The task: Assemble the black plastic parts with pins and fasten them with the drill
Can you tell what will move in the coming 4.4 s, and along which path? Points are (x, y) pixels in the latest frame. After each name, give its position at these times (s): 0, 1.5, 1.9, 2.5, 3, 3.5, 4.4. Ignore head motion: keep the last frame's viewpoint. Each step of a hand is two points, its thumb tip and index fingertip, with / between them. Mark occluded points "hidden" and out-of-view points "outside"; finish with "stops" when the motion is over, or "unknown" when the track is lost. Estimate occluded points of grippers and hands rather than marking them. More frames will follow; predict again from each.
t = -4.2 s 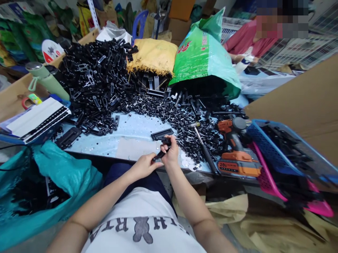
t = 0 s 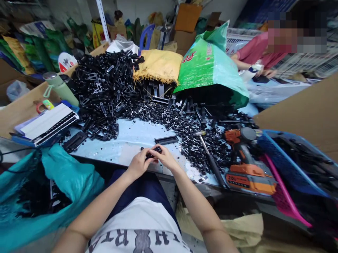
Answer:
black plastic hinged piece: (153, 153) hidden hidden hidden (141, 143) (154, 161) (152, 148)
left hand: (151, 157)/(151, 153) (306, 252)/(329, 216) (272, 185)/(272, 171) unknown
right hand: (152, 150)/(153, 149) (97, 151)/(90, 149) (106, 147)/(101, 146) unknown

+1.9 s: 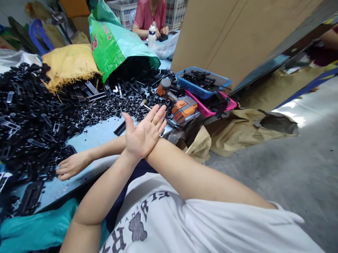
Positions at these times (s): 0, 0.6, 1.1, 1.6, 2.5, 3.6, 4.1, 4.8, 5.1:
black plastic hinged piece: hidden hidden (92, 145) (115, 151) (110, 142) (145, 111) hidden hidden hidden
black plastic channel base: (120, 129) (120, 129) (120, 129) (120, 129) (120, 129) (120, 129) (120, 129) (113, 131) (113, 138)
black slotted plastic link: (112, 148) (112, 148) (112, 148) (112, 148) hidden (96, 149) (113, 142) (101, 149) (97, 150)

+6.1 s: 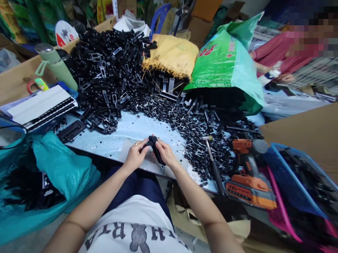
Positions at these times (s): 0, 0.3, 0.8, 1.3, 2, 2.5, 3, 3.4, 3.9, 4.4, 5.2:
black plastic channel base: (157, 151) (158, 149) (155, 153) (154, 150) (148, 156) (146, 159) (150, 154) (150, 154) (150, 154) (148, 153) (153, 155)
black slotted plastic link: (147, 143) (150, 145) hidden hidden hidden hidden (141, 160) (141, 160) (141, 160) (140, 161) hidden
black plastic support arm: hidden hidden hidden (200, 101) (165, 164) (162, 165) (165, 161) (170, 161) (170, 161) (170, 161) (165, 159)
left hand: (148, 147)/(149, 139) (150, 148)/(152, 139) (147, 150)/(152, 140) (145, 151)/(153, 146) (160, 164)/(159, 154) (158, 169)/(157, 157) (153, 130)/(150, 129) (142, 125)/(143, 125) (137, 150)/(139, 146) (136, 150)/(139, 146) (155, 158)/(153, 152)
right hand: (157, 143)/(152, 136) (156, 150)/(153, 138) (167, 128)/(166, 123) (193, 104)/(197, 103) (166, 169)/(170, 166) (166, 170)/(170, 167) (168, 165)/(171, 161) (177, 130)/(175, 128) (169, 143)/(170, 141) (160, 155)/(161, 157) (164, 166)/(168, 158)

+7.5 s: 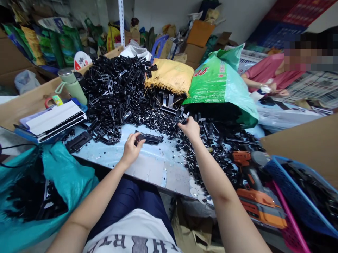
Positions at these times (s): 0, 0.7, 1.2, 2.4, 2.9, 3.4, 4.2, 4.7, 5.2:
black slotted plastic link: (138, 138) (141, 153) (152, 159) hidden hidden hidden hidden hidden (142, 173)
black plastic channel base: (183, 120) (154, 160) (161, 165) (153, 165) (147, 167) (147, 167) (147, 165) (152, 167) (152, 167)
left hand: (143, 141)/(141, 136) (141, 155)/(144, 149) (151, 163)/(155, 155) (151, 163)/(160, 159) (159, 171)/(162, 166) (163, 185)/(161, 166) (170, 170)/(168, 160) (169, 150)/(170, 148) (140, 160)/(137, 160)
right hand: (177, 126)/(183, 124) (152, 165)/(151, 154) (159, 164)/(155, 152) (209, 128)/(209, 128) (174, 176)/(176, 172) (166, 182)/(170, 180) (168, 179)/(171, 176) (196, 168)/(203, 167) (192, 156)/(193, 155)

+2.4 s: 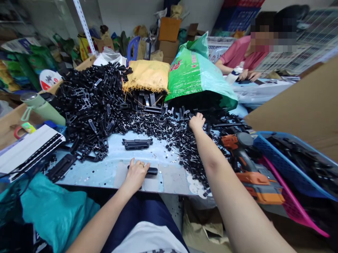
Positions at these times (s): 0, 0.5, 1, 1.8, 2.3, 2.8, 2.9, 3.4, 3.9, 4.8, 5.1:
black plastic channel base: (147, 170) (141, 174) (139, 175) (140, 173) (145, 174) (145, 174) (145, 174) (144, 174) (143, 172) (143, 176) (139, 174)
black plastic support arm: hidden (165, 183) (161, 187) (165, 182) (162, 187) (162, 187) (162, 187) (162, 187) (162, 187) (180, 188) (173, 190)
left hand: (143, 169)/(152, 163) (152, 176)/(154, 170) (158, 191)/(153, 170) (162, 172)/(159, 161) (158, 151)/(159, 149) (128, 171)/(127, 170) (129, 171)/(128, 171) (129, 174)/(132, 169) (128, 174)/(132, 170) (157, 188)/(156, 174) (137, 183)/(136, 185)
right hand: (193, 119)/(194, 119) (167, 178)/(169, 173) (160, 187)/(165, 182) (162, 183)/(165, 177) (189, 162)/(195, 160) (182, 151)/(183, 150) (180, 151)/(180, 150) (157, 171)/(159, 173) (156, 175)/(156, 176) (160, 183)/(155, 176) (146, 180)/(141, 171)

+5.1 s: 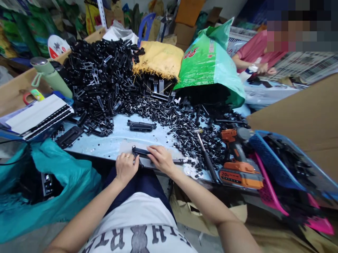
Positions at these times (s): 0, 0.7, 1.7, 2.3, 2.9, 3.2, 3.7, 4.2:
black plastic channel base: (142, 152) (140, 151) (167, 211) (140, 126) (135, 127) stops
black plastic support arm: (177, 162) (170, 162) (185, 212) hidden hidden hidden hidden hidden
black plastic channel base: hidden hidden hidden (158, 94) (164, 104) (157, 136) (155, 148) (153, 151)
black slotted plastic link: hidden hidden hidden hidden (119, 102) (139, 135) (141, 146) (145, 143)
right hand: (149, 156)/(145, 149) (136, 157)/(134, 149) (180, 193)/(171, 192) (163, 99)/(161, 95) (163, 106)/(163, 99) (158, 139)/(157, 131) (157, 152)/(154, 144) (152, 147)/(148, 136)

